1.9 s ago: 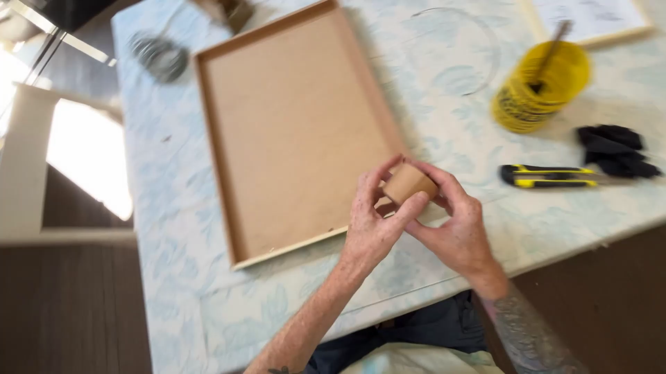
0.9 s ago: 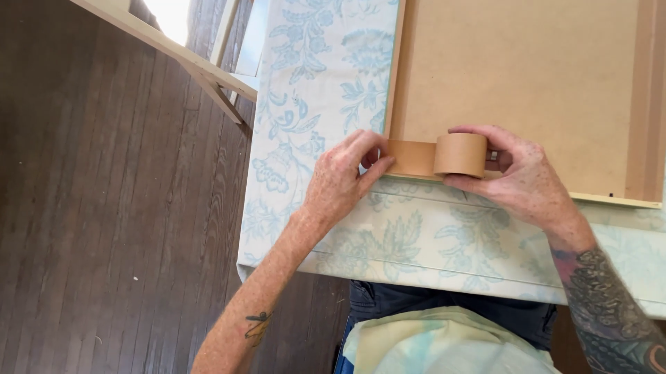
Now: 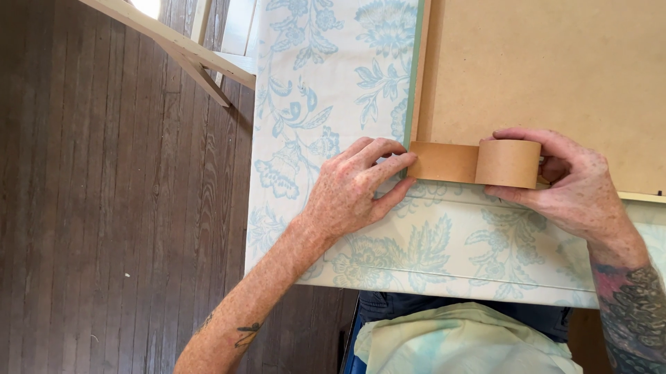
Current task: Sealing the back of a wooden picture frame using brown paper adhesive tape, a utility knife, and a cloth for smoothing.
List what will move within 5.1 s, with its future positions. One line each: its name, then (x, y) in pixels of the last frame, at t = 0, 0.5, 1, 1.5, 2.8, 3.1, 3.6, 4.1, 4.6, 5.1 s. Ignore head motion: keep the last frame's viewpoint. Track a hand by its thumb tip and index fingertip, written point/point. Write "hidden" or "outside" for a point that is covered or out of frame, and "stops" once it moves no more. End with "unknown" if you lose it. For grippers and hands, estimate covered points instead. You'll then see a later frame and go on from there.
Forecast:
roll of brown paper tape: (508, 163) (508, 164) (509, 164) (510, 163) outside outside outside outside outside outside
left hand: (410, 174)/(411, 158) (414, 171)/(412, 155) (414, 168)/(416, 155) (414, 170)/(406, 170) (427, 176)/(427, 167) (426, 180)/(432, 172) (406, 183)/(412, 173) (402, 186)/(410, 174) (398, 185)/(407, 175) (398, 187)/(404, 177)
right hand: (491, 195)/(496, 140) (491, 196)/(498, 141) (490, 198)/(498, 142) (491, 197)/(496, 140) (644, 218)/(655, 143) outside outside outside outside outside

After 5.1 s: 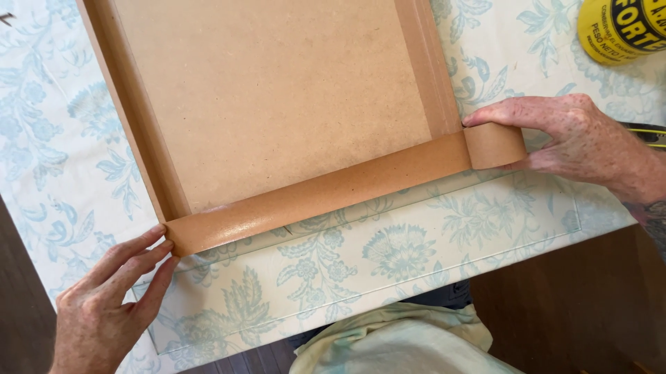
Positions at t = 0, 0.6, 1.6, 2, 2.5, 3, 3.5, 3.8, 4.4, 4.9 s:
roll of brown paper tape: (495, 145) (619, 164) outside hidden hidden hidden hidden hidden hidden hidden
strip of brown paper tape: hidden hidden (567, 259) (609, 267) (606, 199) (601, 182) (599, 185) (618, 195) (622, 188) (639, 169)
left hand: (170, 257)/(168, 247) (298, 207)/(307, 182) (565, 282)/(555, 265) (634, 244)/(604, 213) (633, 161)/(625, 131) (623, 138)/(605, 112) (620, 134)/(611, 124) (647, 140)/(640, 131) (640, 134)/(633, 126) (663, 151)/outside
right hand: (494, 166)/(471, 121) (497, 173)/(479, 116) (597, 131)/(574, 113) (636, 243)/(638, 209) (651, 156)/(634, 139) (652, 142)/(646, 112) (637, 141)/(651, 115) (645, 136)/(655, 124) outside outside

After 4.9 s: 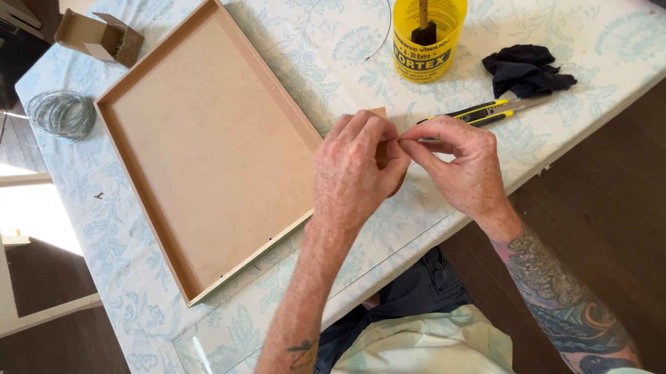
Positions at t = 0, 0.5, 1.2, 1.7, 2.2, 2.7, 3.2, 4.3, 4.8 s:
strip of brown paper tape: (387, 158) (393, 175) (405, 191) (397, 186) (398, 185) (394, 192) (393, 185) (391, 180) (393, 174)
yellow and black utility knife: (481, 114) (481, 114) (481, 114) (481, 114) (481, 114) (481, 114) (460, 126) (499, 101) (474, 107)
left hand: (390, 144)/(389, 141) (386, 151)/(387, 146) (399, 159)/(396, 157) (387, 159)/(387, 158) (360, 164)/(360, 158) (390, 167)/(393, 162) (388, 174)/(379, 161) (382, 163)/(386, 155) (404, 164)/(394, 148)
right hand: (402, 140)/(403, 135) (397, 147)/(400, 136) (403, 149)/(403, 151) (405, 157)/(402, 150) (416, 155)/(412, 150) (416, 161)/(414, 163) (474, 142)/(448, 102) (483, 108)/(489, 96) (464, 105)/(467, 104)

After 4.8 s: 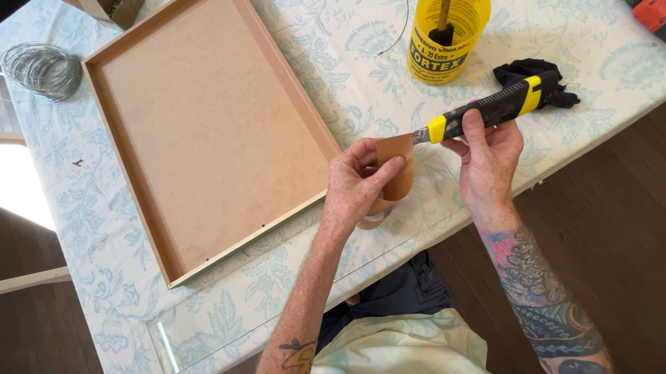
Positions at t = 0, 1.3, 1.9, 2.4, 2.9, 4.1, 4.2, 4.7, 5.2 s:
roll of brown paper tape: (388, 144) (388, 144) (388, 144) (388, 144) (366, 152) (332, 83) stops
strip of brown paper tape: (395, 171) (395, 178) (394, 164) (337, 189) (292, 237) (258, 246) (270, 257) (275, 292) (296, 262)
yellow and black utility knife: (484, 112) (494, 113) (506, 89) (452, 129) (461, 130) stops
left hand: (407, 162)/(399, 145) (406, 167)/(400, 152) (382, 149)/(388, 145) (317, 165)/(330, 168) (302, 208)/(320, 196) (307, 214)/(272, 184) (289, 226)/(266, 190) (287, 189)/(298, 180) (246, 189)/(250, 176)
right hand: (473, 110)/(475, 110) (488, 111)/(491, 111) (500, 111)/(509, 80) (443, 143)/(442, 112) (378, 145)/(363, 131) (306, 205)/(296, 179) (312, 198)/(306, 175) (307, 196)/(311, 179) (340, 257)/(348, 233)

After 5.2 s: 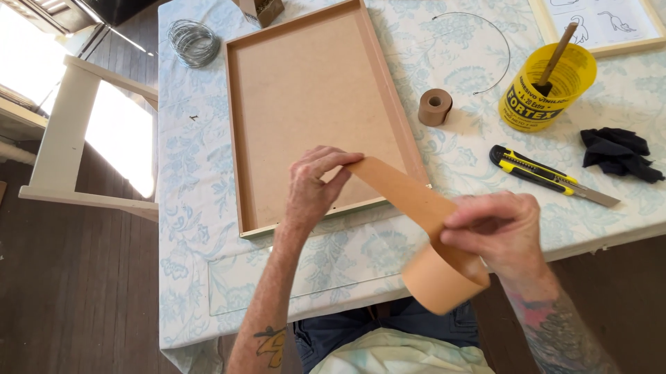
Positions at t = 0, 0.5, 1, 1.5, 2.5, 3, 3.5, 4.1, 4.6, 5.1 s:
strip of brown paper tape: (429, 213) (371, 198) (433, 232) (379, 234) (348, 244) (363, 225) stops
black foam brush with wooden handle: (555, 60) (555, 60) (555, 60) (555, 60) (555, 60) (555, 60) (549, 60) (572, 68) (612, 56) (435, 172)
left hand: (352, 167)/(364, 156) (245, 180)/(239, 172) (359, 317)/(365, 289) (363, 191)/(371, 185) (238, 261)/(241, 261) (332, 232)/(324, 217) (557, 115)/(520, 57) (533, 129)/(536, 66) (556, 119)/(511, 61) (336, 246)/(337, 238)
right hand: (431, 240)/(445, 221) (502, 220)/(506, 212) (418, 162)/(421, 142) (389, 222)/(397, 198) (445, 228)/(436, 219) (488, 190)/(487, 173) (534, 55)/(558, 61) (561, 72)/(590, 72) outside/(651, 66) unknown

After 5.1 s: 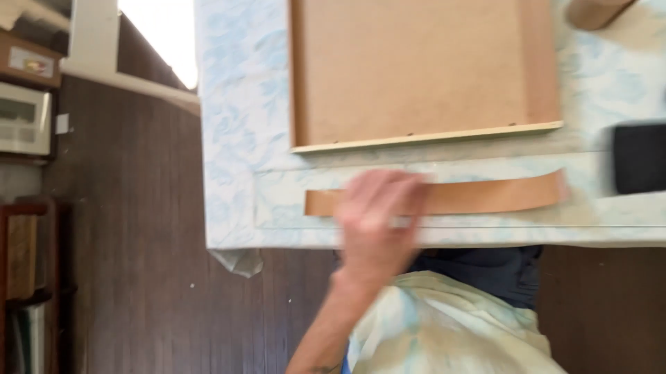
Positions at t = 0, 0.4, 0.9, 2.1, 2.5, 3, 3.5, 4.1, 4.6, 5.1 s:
strip of brown paper tape: (442, 198) (445, 198) (430, 197) (432, 195) (421, 195) (371, 200) (410, 197) (425, 198) (426, 200) (360, 203)
black foam brush with wooden handle: outside (214, 259) (233, 235) (621, 202) (517, 203) (280, 226) (423, 209) outside outside (206, 246)
left hand: (422, 187)/(429, 178) (309, 202)/(311, 205) (311, 203)/(310, 201) (323, 205)/(323, 199) (321, 204)/(320, 200) (313, 204)/(310, 201) (321, 206)/(320, 197) (322, 209)/(321, 199) (320, 207)/(320, 199) (468, 243)/(424, 206)

